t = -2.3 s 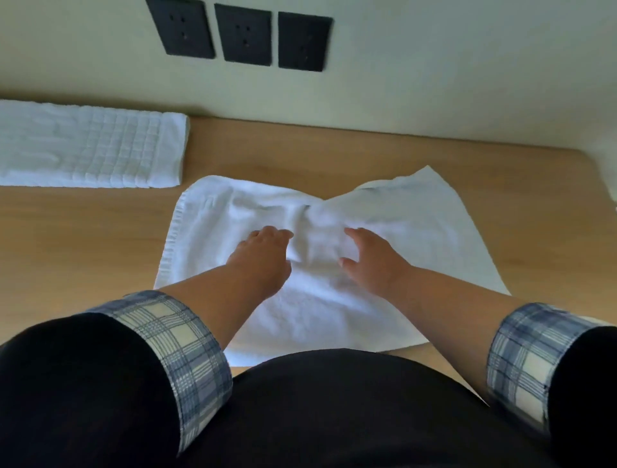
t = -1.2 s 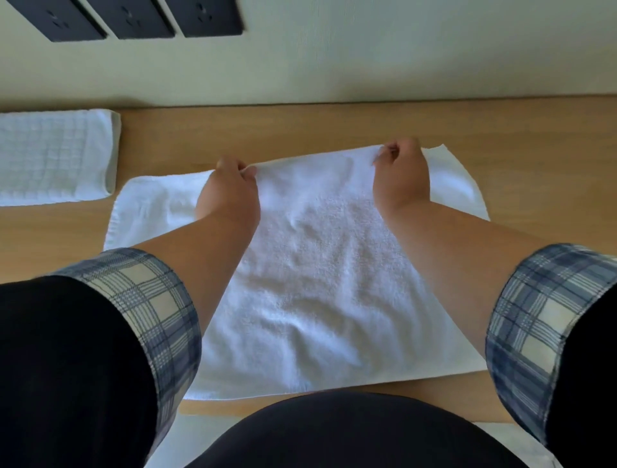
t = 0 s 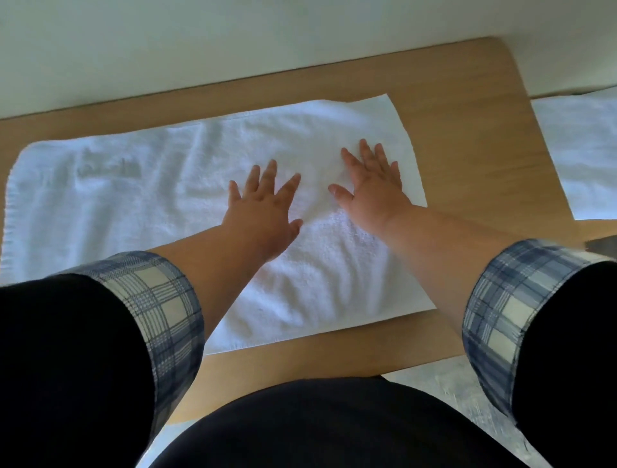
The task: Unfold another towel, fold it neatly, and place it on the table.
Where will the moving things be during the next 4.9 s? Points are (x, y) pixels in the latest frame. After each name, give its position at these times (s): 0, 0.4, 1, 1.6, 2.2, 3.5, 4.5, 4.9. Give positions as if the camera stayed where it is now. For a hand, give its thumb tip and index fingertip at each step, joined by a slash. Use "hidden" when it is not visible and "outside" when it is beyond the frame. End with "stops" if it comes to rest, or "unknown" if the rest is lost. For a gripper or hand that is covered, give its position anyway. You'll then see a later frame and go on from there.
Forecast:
white hand towel: (217, 222) (217, 222) (217, 222) (217, 222) (214, 217) (177, 233) (139, 241) (152, 244)
left hand: (301, 216)/(295, 169) (361, 268)/(366, 221) (382, 234)/(378, 189) (405, 181)/(406, 148) (422, 236)/(385, 196) (193, 285)/(221, 254) (6, 364)/(18, 333) (58, 342)/(71, 313)
right hand: (334, 185)/(347, 149) (344, 152)/(348, 126) (405, 252)/(400, 219) (419, 264)/(431, 232) (394, 209)/(398, 210) (181, 148)/(175, 77) (19, 227)/(6, 199) (79, 257)/(80, 216)

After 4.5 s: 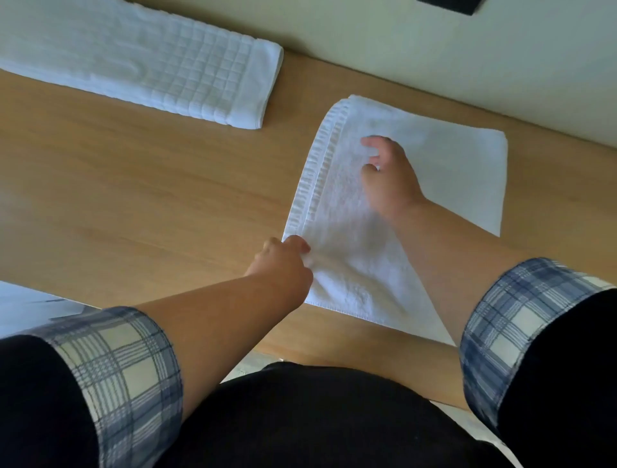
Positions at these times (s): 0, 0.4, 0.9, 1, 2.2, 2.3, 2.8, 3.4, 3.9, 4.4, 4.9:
white hand towel: (405, 217) (412, 225) (412, 251) (412, 252) (405, 255) (409, 256) (397, 237) (406, 230) (406, 230) (402, 234) (408, 248)
left hand: (297, 268)/(304, 246) (356, 273)/(353, 252) (402, 250)/(411, 205) (409, 255)/(400, 210) (322, 179)/(314, 176) (321, 179)/(320, 180) (318, 162)/(301, 149) (385, 287)/(380, 243) (349, 339)/(365, 290) (292, 295)/(327, 273) (285, 258)/(283, 265)
right hand: (369, 166)/(363, 138) (377, 210)/(384, 176) (414, 240)/(426, 210) (415, 251)/(427, 216) (522, 180)/(516, 181) (535, 177)/(529, 177) (512, 162)/(512, 158) (451, 275)/(464, 238) (408, 343)/(441, 286) (506, 356)/(497, 329) (550, 365)/(556, 380)

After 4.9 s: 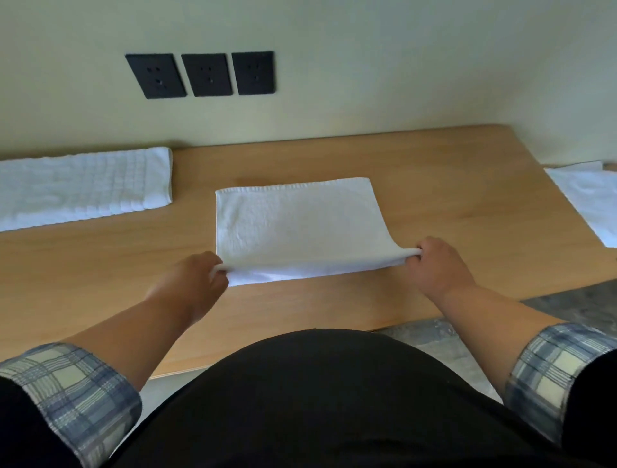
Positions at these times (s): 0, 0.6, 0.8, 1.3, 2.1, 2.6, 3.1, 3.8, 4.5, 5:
white hand towel: (304, 232) (300, 211) (298, 213) (299, 210) (299, 210) (299, 210) (299, 210) (299, 210) (299, 195) (259, 181)
left hand: (217, 270)/(217, 276) (215, 180)/(211, 185) (221, 180)/(214, 185) (300, 214)/(293, 194) (257, 233)/(244, 208) (248, 269)/(234, 237) (250, 285)/(241, 245) (274, 261)/(263, 217) (220, 228)/(245, 206) (169, 199)/(200, 183)
right hand: (415, 256)/(421, 263) (385, 174)/(386, 174) (374, 174)/(374, 174) (307, 210)/(304, 193) (339, 236)/(341, 207) (353, 257)/(365, 226) (345, 268)/(350, 232) (348, 245)/(346, 211) (361, 204)/(346, 198) (337, 176)/(335, 174)

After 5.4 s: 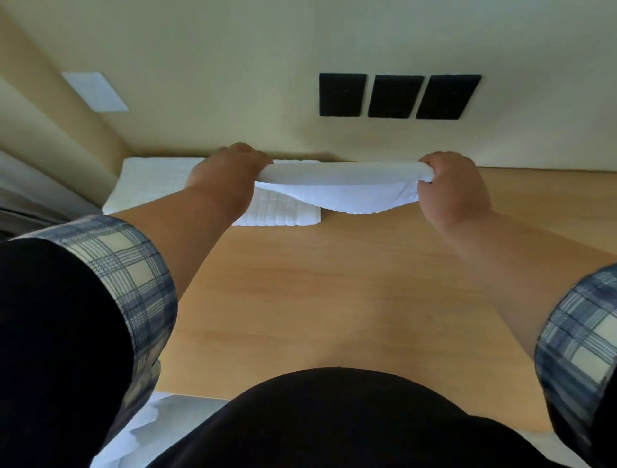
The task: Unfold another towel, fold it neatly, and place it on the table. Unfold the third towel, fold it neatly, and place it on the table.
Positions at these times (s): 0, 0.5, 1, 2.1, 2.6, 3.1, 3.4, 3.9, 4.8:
white hand towel: (337, 182) (233, 128) (238, 181) (232, 179) (232, 179) (232, 179) (232, 179) hidden hidden
left hand: (233, 181)/(267, 166) (145, 129)/(175, 114) (175, 209)/(187, 190) (216, 207)/(220, 186) (230, 198)/(231, 173) (514, 287)/(510, 229) outside outside outside
right hand: (432, 184)/(415, 180) (320, 126)/(311, 129) (313, 216)/(306, 197) (261, 208)/(270, 185) (320, 205)/(352, 190) outside unknown

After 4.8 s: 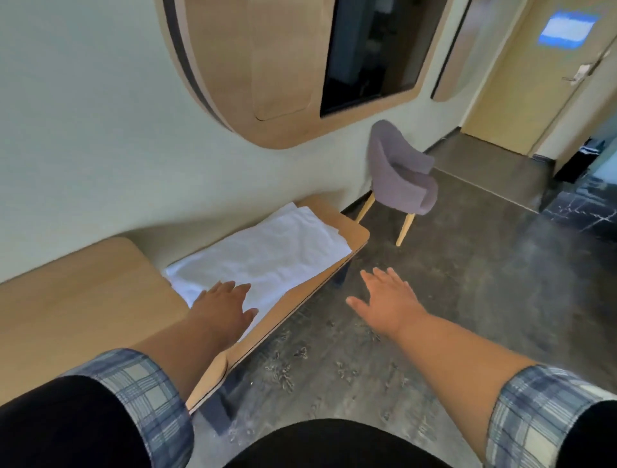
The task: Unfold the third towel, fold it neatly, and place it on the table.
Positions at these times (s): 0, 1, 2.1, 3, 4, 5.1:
white hand towel: (258, 262) (258, 262) (254, 240) (286, 181) (223, 179) hidden
left hand: (256, 304)/(247, 278) (243, 262)/(233, 254) (222, 245)/(220, 245) (274, 203)/(265, 208) (160, 190)/(144, 196) unknown
right hand: (348, 294)/(364, 267) (254, 254)/(254, 242) (257, 235)/(257, 219) (281, 211)/(265, 192) (150, 201)/(129, 176) unknown

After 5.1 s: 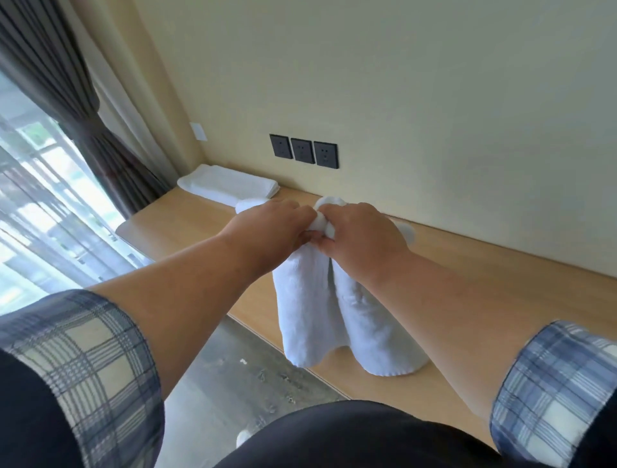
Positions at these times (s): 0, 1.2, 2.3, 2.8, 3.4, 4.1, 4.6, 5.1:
white hand towel: (333, 285) (308, 274) (372, 285) (396, 310) (383, 292) (345, 289) (286, 291) (288, 264)
left hand: (312, 227)/(305, 229) (344, 246)/(352, 227) (426, 255)/(408, 223) (473, 276)/(463, 252) (443, 318)/(451, 307) (288, 280)/(290, 262) (246, 241)/(238, 241) (256, 201)/(273, 214)
right hand: (313, 234)/(324, 226) (305, 287)/(316, 272) (428, 225)/(424, 228) (453, 307)/(460, 310) (481, 318)/(489, 312) (314, 281)/(317, 267) (262, 230)/(271, 221) (273, 209)/(272, 211)

